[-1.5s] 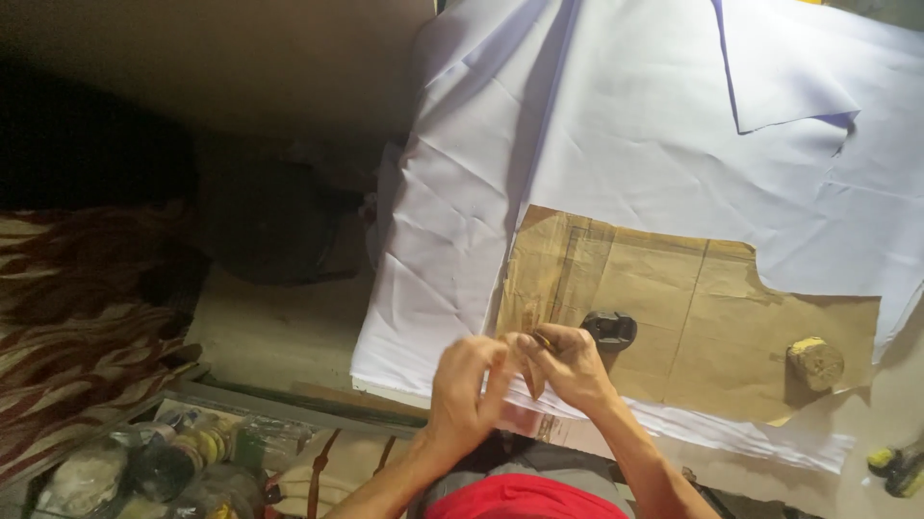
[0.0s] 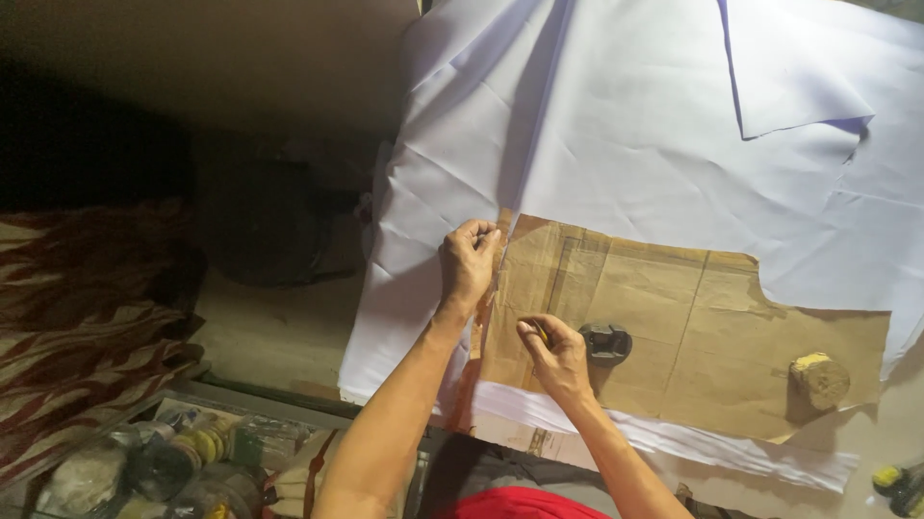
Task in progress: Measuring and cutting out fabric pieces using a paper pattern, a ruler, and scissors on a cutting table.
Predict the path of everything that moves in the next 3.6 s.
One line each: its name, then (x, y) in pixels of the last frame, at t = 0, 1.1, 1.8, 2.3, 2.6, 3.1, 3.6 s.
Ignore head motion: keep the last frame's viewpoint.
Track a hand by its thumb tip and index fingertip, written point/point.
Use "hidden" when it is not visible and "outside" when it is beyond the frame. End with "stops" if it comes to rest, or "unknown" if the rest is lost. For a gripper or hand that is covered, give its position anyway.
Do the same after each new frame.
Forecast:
yellow pencil: (537, 327) (513, 277) (511, 269) (545, 204) (538, 208) (528, 204) hidden
tan measuring tape: (488, 296) (494, 277) (495, 270) (487, 296) (486, 296) (485, 299) (487, 306)
left hand: (496, 233)/(497, 233) (504, 216)/(501, 216) (505, 218)/(500, 217) (509, 218)/(519, 207) (505, 215)/(518, 205) (507, 214)/(515, 205) (516, 210)/(527, 196)
right hand: (521, 326)/(518, 321) (499, 278)/(501, 290) (497, 271)/(502, 286) (549, 206)/(547, 199) (536, 207)/(534, 203) (533, 208)/(529, 208) (618, 332)/(617, 321)

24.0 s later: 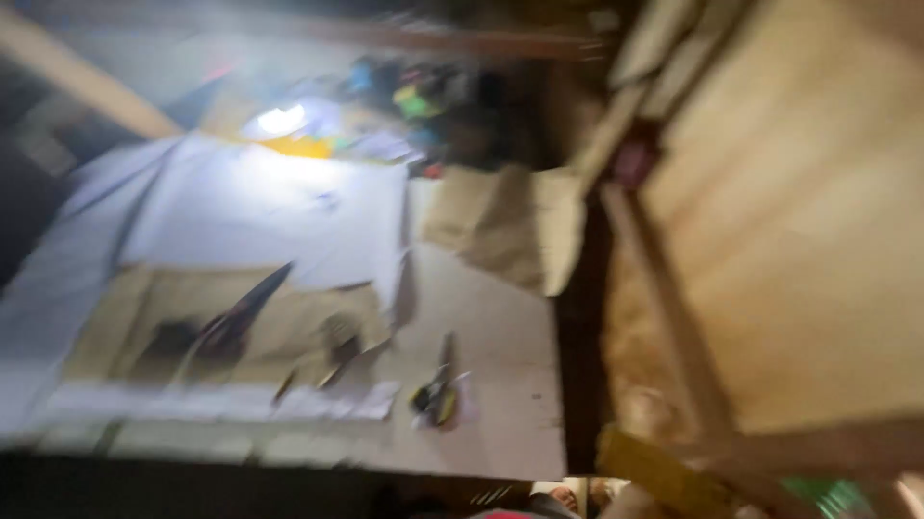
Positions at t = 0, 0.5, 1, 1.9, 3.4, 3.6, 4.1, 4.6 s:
long yellow wooden ruler: hidden (301, 449) (275, 495) (271, 303) (257, 292) (269, 294) (229, 281) (224, 276)
red-handled scissors: (238, 317) (238, 317) (238, 317) (245, 301) (266, 386) (257, 397) stops

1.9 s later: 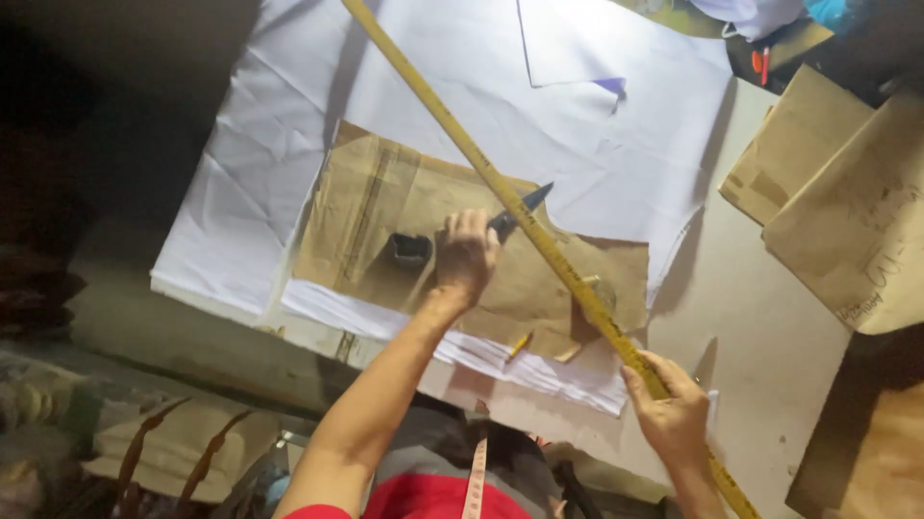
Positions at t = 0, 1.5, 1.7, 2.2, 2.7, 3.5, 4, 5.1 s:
yellow pencil: (518, 346) (518, 346) (518, 346) (518, 346) (518, 346) (518, 346) (521, 347) (573, 215)
long yellow wooden ruler: (549, 248) (508, 204) (512, 204) (477, 180) (476, 176) (484, 188) (483, 178) (484, 170)
red-handled scissors: (502, 222) (503, 324) (492, 332) stops
left hand: (497, 236)/(490, 221) (511, 319)/(505, 289) (457, 246)/(450, 226) (392, 175)/(364, 140) (396, 168)/(366, 136) (394, 165)/(366, 136) (392, 161)/(366, 133) (395, 146)/(349, 107)
right hand: (625, 372)/(636, 351) (585, 234)/(596, 237) (589, 236)/(599, 236) (587, 236)/(603, 223) (544, 206)/(543, 177) (632, 339)/(625, 337) (517, 356)/(523, 365) (563, 208)/(569, 200)

